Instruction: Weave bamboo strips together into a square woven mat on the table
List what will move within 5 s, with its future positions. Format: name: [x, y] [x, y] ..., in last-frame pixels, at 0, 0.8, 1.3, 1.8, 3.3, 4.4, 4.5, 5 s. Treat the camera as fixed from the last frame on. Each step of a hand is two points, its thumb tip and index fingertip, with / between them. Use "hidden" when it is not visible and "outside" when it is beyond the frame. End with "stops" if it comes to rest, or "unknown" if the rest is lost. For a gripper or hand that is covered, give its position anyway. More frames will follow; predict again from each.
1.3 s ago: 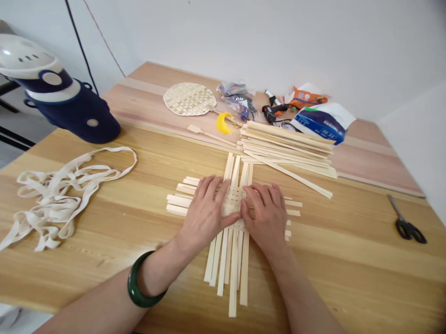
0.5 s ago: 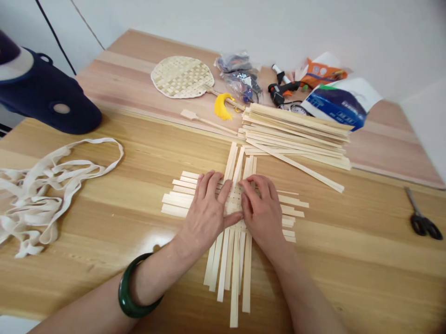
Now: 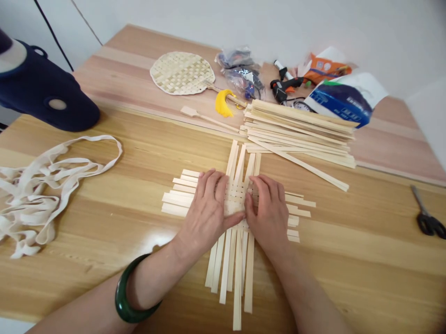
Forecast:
left hand: [239, 210]/[235, 178] [239, 210]/[237, 183] [240, 212]/[236, 186] [241, 210]/[234, 180] [241, 213]/[232, 180] [231, 201]/[229, 178] [232, 202]/[231, 176] [234, 204]/[228, 179]
right hand: [252, 193]/[247, 179] [251, 192]/[247, 187] [255, 194]/[249, 190] [260, 198]/[251, 188] [262, 198]/[253, 188] [255, 196]/[250, 185] stops

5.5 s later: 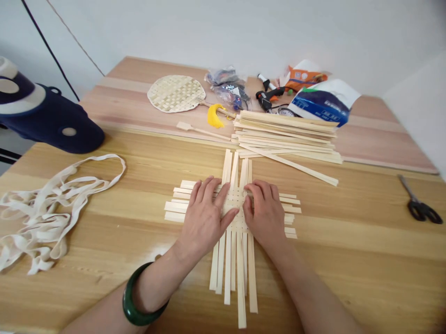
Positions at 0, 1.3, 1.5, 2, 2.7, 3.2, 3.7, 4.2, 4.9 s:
woven bamboo strip mat: [235, 206] [238, 209] [238, 207] [239, 207] [240, 206] [240, 207] [241, 211] [238, 220] [236, 212]
left hand: [236, 208]/[230, 186] [239, 211]/[234, 186] [239, 211]/[233, 186] [244, 207]/[241, 191] [247, 207]/[242, 190] [247, 209]/[242, 193] [232, 200]/[232, 182] [221, 222]/[236, 220] [220, 212]/[220, 188]
right hand: [250, 196]/[244, 189] [262, 198]/[254, 190] [261, 197]/[253, 193] [261, 197]/[252, 194] [261, 197]/[252, 195] [261, 197]/[251, 195] [268, 198]/[260, 192] [286, 201]/[271, 196] [259, 210]/[256, 189]

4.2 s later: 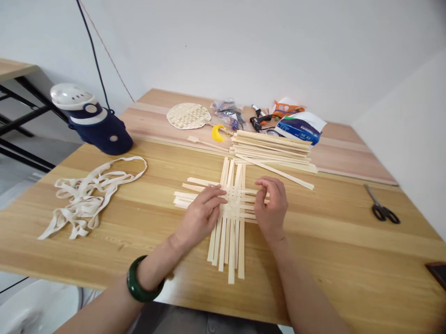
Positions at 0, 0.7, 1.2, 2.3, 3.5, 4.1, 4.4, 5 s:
woven bamboo strip mat: [231, 202] [230, 203] [225, 211] [222, 218] stops
left hand: [219, 203]/[230, 203] [218, 202]/[219, 184] [213, 206]/[216, 187] [212, 209]/[217, 199] [221, 234]/[221, 203] stops
right hand: [265, 189]/[254, 185] [248, 201]/[246, 186] [245, 210]/[242, 192] [239, 216]/[234, 204] [248, 221]/[242, 210] [238, 217]/[235, 211] stops

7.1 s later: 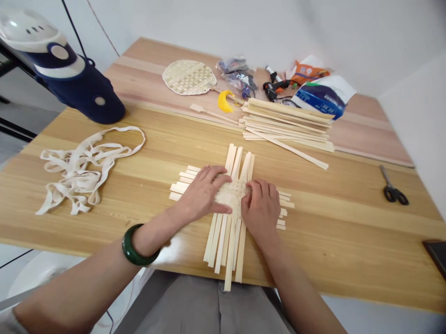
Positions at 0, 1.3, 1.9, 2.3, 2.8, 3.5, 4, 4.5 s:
woven bamboo strip mat: [233, 195] [233, 196] [232, 197] [231, 197] [232, 196] [233, 197] [233, 205] [233, 205]
left hand: [229, 211]/[232, 183] [234, 212]/[232, 183] [234, 212]/[232, 183] [234, 212]/[232, 183] [235, 214]/[231, 179] [236, 214]/[230, 181] [223, 177]/[223, 166] [177, 211]/[181, 213]
right hand: [251, 193]/[245, 187] [251, 195]/[244, 185] [248, 190]/[239, 187] [249, 192]/[240, 187] [254, 192]/[244, 185] [258, 194]/[249, 179] [290, 214]/[286, 203] [288, 216]/[292, 199]

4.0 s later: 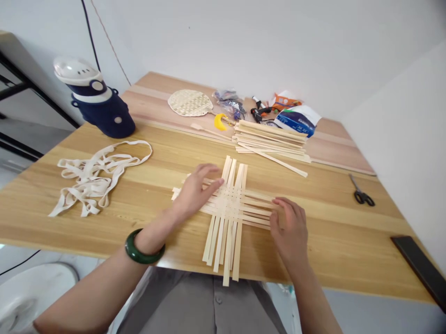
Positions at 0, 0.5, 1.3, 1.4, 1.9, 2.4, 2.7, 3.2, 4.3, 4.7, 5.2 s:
woven bamboo strip mat: [229, 202] [229, 202] [228, 210] [228, 211] [227, 212] [230, 198] [234, 194] [226, 198] stops
single bamboo strip: [273, 159] [273, 159] [273, 159] [273, 159] [273, 159] [273, 159] [273, 159] [273, 159] [275, 149] [273, 154] [283, 151]
left hand: [220, 179]/[220, 171] [184, 206]/[185, 210] [202, 226]/[206, 227] [202, 226]/[205, 227] [200, 223]/[203, 226] [162, 193]/[164, 194] [199, 208]/[204, 208] [239, 210]/[242, 188] [237, 212]/[244, 192] stops
right hand: [276, 211]/[273, 201] [275, 213]/[277, 198] [266, 203]/[260, 196] [266, 201]/[260, 197] [258, 207]/[260, 209] [261, 219]/[262, 219] [254, 229]/[255, 230] [257, 236]/[250, 231] [286, 155]/[282, 158] [279, 157]/[276, 159] [289, 152]/[287, 153]

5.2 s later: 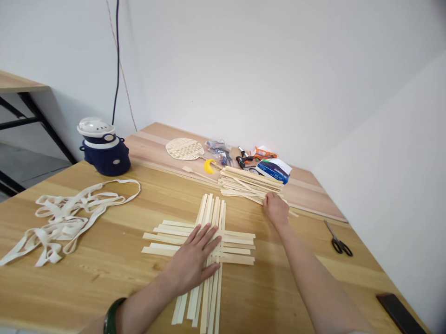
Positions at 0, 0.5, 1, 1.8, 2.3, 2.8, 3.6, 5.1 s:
single bamboo strip: [263, 196] [259, 205] [261, 213] [260, 213] [260, 213] [259, 212] [261, 215] [256, 202]
right hand: [267, 197]/[267, 198] [262, 206]/[260, 207] [263, 216]/[261, 212] [260, 217]/[258, 209] [260, 216]/[258, 209] [259, 216]/[258, 209] [259, 213]/[257, 212] [255, 205]/[252, 212]

